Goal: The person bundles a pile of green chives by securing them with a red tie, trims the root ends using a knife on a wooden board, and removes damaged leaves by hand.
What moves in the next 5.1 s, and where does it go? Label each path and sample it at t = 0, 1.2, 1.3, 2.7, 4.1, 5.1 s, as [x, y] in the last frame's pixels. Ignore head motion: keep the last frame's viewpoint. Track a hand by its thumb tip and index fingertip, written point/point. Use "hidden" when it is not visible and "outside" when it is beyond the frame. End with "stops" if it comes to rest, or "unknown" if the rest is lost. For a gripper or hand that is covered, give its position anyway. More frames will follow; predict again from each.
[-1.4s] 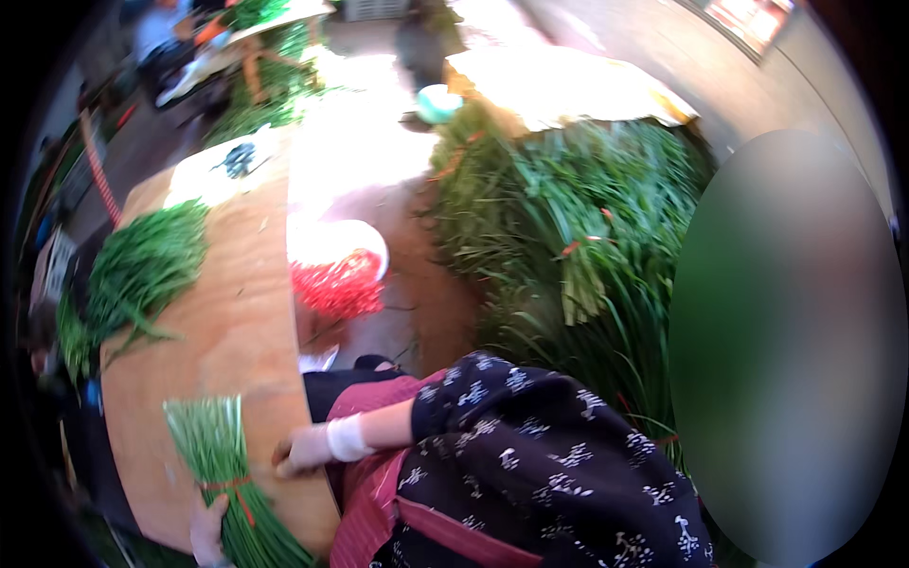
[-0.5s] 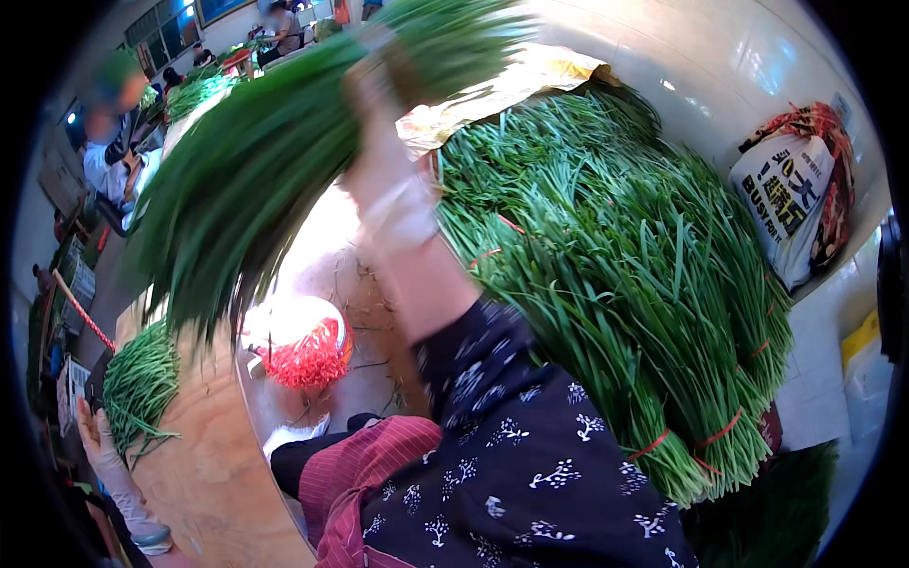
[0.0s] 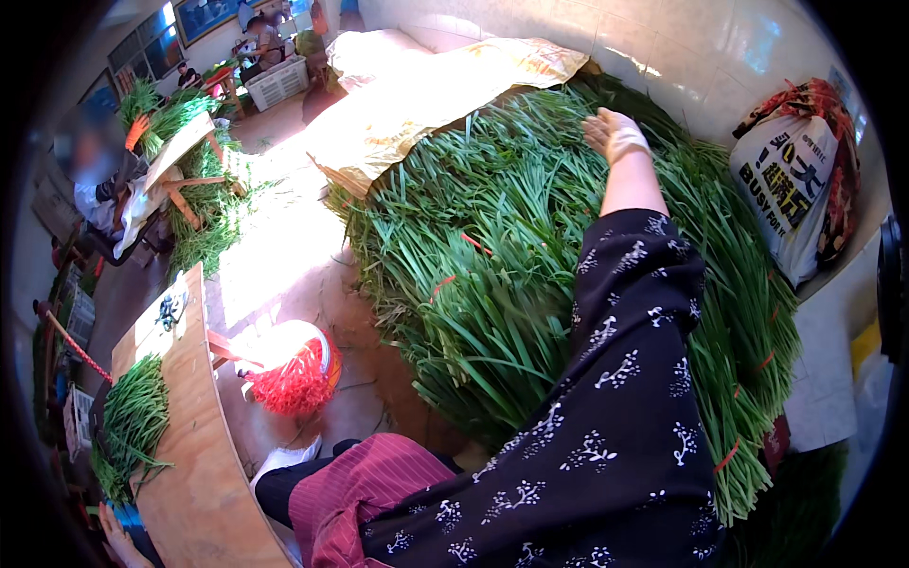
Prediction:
large bunch of green chives: [135, 413] [135, 413] [135, 413] [135, 413] [135, 413] [178, 545]
red plastic tie: hidden [340, 370] [340, 369] [203, 436] [245, 470] [245, 470]
right hand: [600, 105]/[593, 111] [322, 379]/[328, 375] [322, 378]/[328, 375] [220, 515]/[214, 504] [115, 354]/[128, 349] [158, 549]/[180, 553]

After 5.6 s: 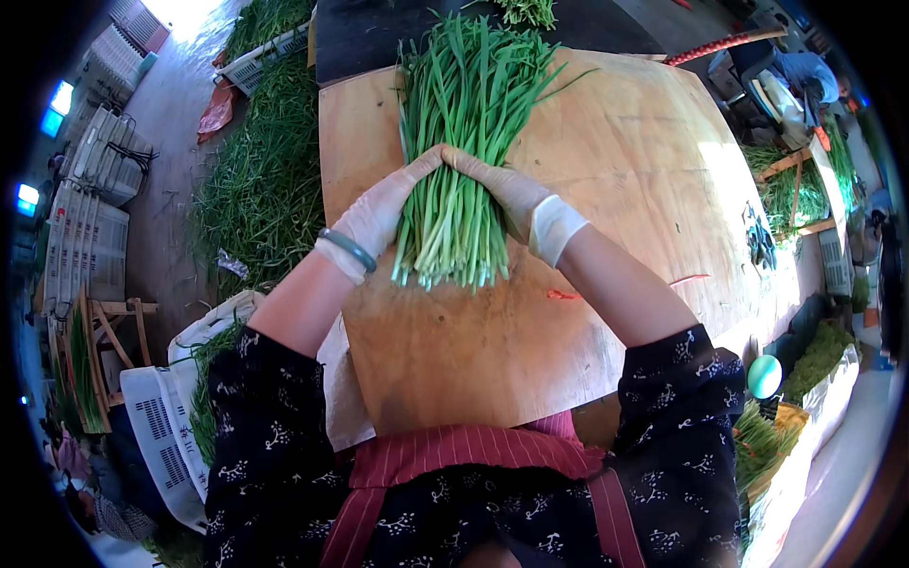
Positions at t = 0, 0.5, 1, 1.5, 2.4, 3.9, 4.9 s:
large bunch of green chives: [457, 159] [459, 157] [453, 167] [443, 74] [413, 161] [638, 260] [662, 269]
left hand: [435, 148]/[457, 159] [442, 133]/[458, 153] [445, 151]/[461, 171] [423, 142]/[435, 61] [404, 165]/[419, 172] [658, 274]/[640, 263] [662, 276]/[640, 269]
right hand: [451, 151]/[441, 162] [460, 151]/[447, 167] [448, 172]/[439, 171] [451, 154]/[469, 38] [410, 172]/[410, 179] [664, 282]/[675, 255] [607, 379]/[614, 379]

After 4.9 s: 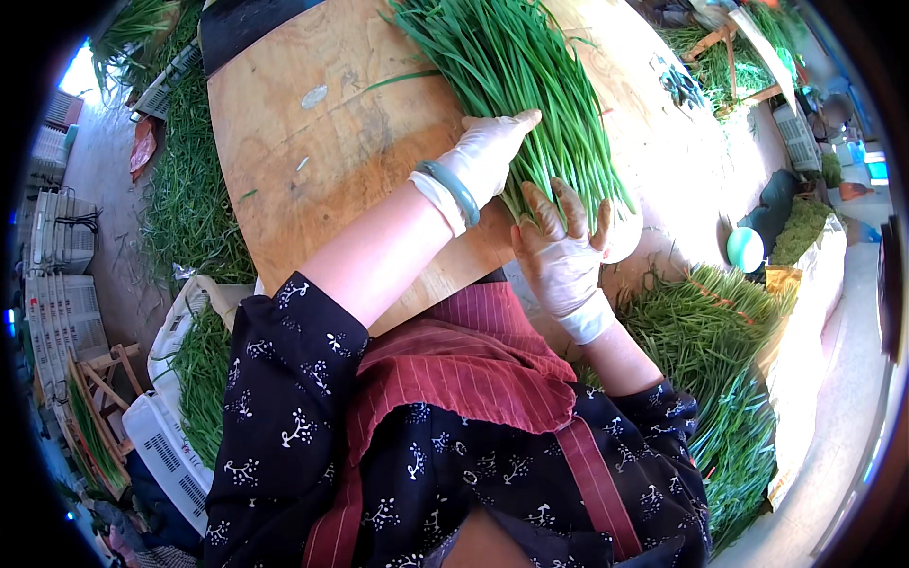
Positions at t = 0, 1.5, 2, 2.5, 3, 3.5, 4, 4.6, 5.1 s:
large bunch of green chives: [528, 97] [510, 77] [518, 93] [518, 93] [518, 93] [518, 93] [518, 93] [504, 104] [411, 110]
red plastic tie: hidden hidden hidden [486, 130] [488, 125] [466, 125] [622, 124] [569, 107] [347, 171]
left hand: [541, 111]/[528, 121] [484, 136]/[509, 130] [498, 183]/[480, 155] [490, 145]/[481, 133] [480, 136]/[477, 132] [469, 133]/[466, 128] [467, 134]/[466, 127] [447, 114]/[447, 117] [336, 148]/[334, 152]
right hand: [520, 234]/[527, 231] [429, 132]/[425, 137] [464, 129]/[461, 132] [496, 126]/[495, 124] [608, 73]/[599, 54] [615, 139]/[617, 140] [604, 127]/[601, 132] [567, 120]/[567, 113] [373, 202]/[370, 186]

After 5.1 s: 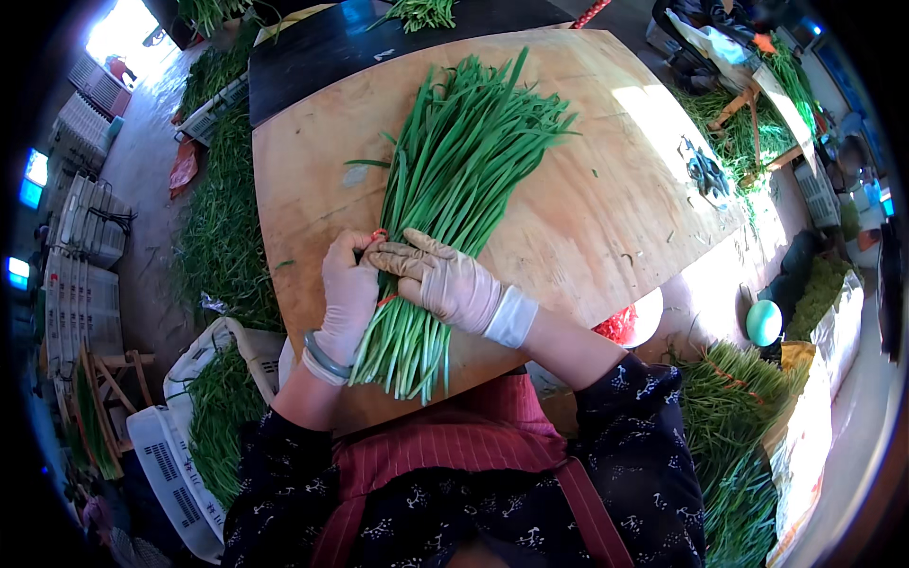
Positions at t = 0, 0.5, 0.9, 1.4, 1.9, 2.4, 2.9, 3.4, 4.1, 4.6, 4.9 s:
large bunch of green chives: [447, 213] [430, 215] [427, 213] [429, 209] [427, 209] [426, 208] [421, 218] [418, 238] [336, 275] [342, 278] [330, 257]
red plastic tie: [384, 270] [377, 263] [372, 230] [386, 230] [381, 226] [392, 242] [432, 248] [436, 242] [413, 253] [421, 258] [401, 258]
left hand: [374, 237]/[372, 239] [368, 240]/[367, 243] [366, 236]/[366, 238] [372, 244]/[372, 242] [374, 241]/[375, 234] [379, 241]/[376, 242] [416, 260]/[414, 260] [422, 298]/[403, 239] [419, 290]/[399, 225] [417, 252]/[405, 229] [400, 284]/[369, 210]
right hand: [406, 302]/[404, 287] [385, 277]/[376, 266] [387, 243]/[382, 238] [393, 243]/[387, 239] [389, 249]/[384, 244] [401, 248]/[406, 230] [421, 259]/[438, 250] [460, 233]/[446, 237] [393, 219]/[390, 228] [419, 206]/[413, 217] [409, 289]/[408, 283]

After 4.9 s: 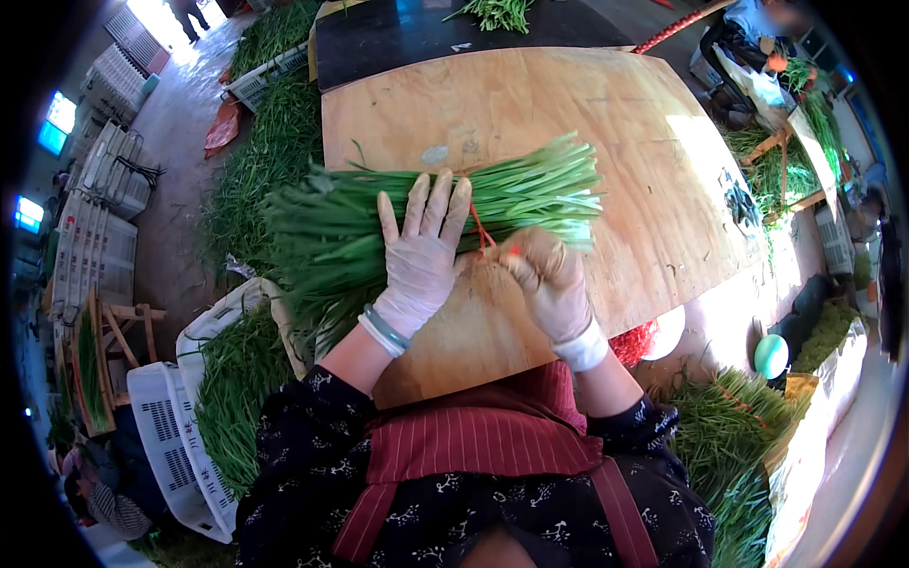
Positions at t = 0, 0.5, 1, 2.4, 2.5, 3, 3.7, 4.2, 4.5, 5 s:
large bunch of green chives: [426, 220] [407, 243] [415, 242] [419, 237] [452, 245] [694, 337] outside hidden hidden hidden
red plastic tie: [481, 236] [498, 257] [499, 243] hidden hidden hidden hidden hidden hidden hidden
left hand: [476, 261]/[469, 183] [496, 279]/[474, 199] [488, 258]/[471, 183] [427, 295]/[418, 201] [389, 305]/[378, 217] [439, 204]/[431, 138] [537, 136]/[536, 81] [347, 200]/[346, 162] [281, 272]/[274, 250] [312, 258]/[308, 236]
right hand: [503, 261]/[501, 256] [511, 186]/[518, 162] [532, 269]/[534, 234] [497, 232]/[477, 187] [478, 224]/[457, 200] [719, 329]/[720, 309] unknown

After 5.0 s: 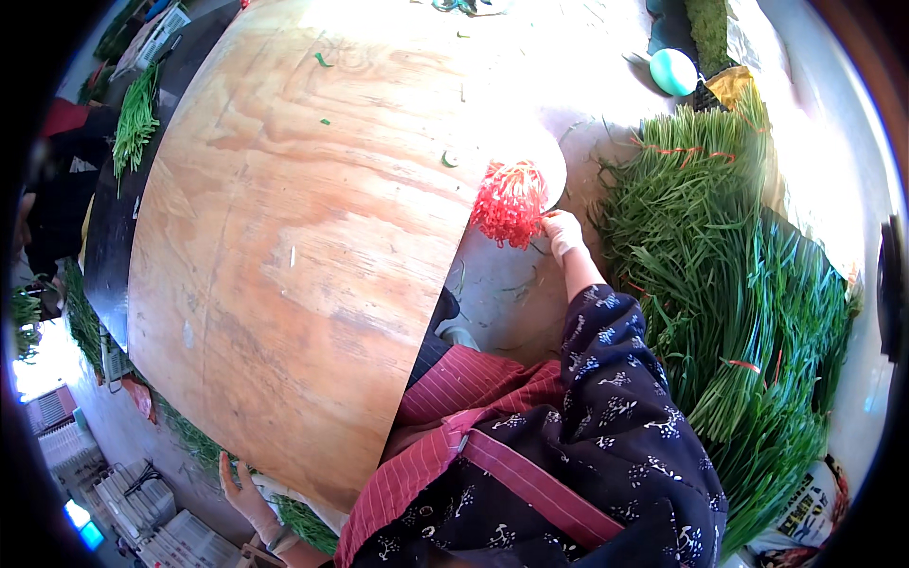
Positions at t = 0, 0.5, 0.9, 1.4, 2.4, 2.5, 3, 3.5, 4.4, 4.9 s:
red plastic tie: [541, 216] [592, 112] [296, 208] [253, 307] hidden hidden hidden hidden hidden hidden
handful of green chives: hidden hidden hidden hidden [406, 557] [406, 557] [405, 554] outside outside outside
left hand: [239, 465]/[224, 454] [249, 485]/[232, 477] [297, 535]/[280, 531] [347, 563]/[332, 565] [457, 545]/outside [461, 539]/outside [463, 533]/[449, 551] outside outside [418, 548]/[413, 551]
right hand: [538, 219]/[538, 217] [595, 124]/[586, 103] [328, 273]/[324, 260] [258, 359]/[229, 337] [264, 513]/[251, 537] [297, 517]/[279, 538] [351, 543]/[337, 553] [363, 535]/[352, 540] outside/[412, 557] [410, 555]/[414, 551]

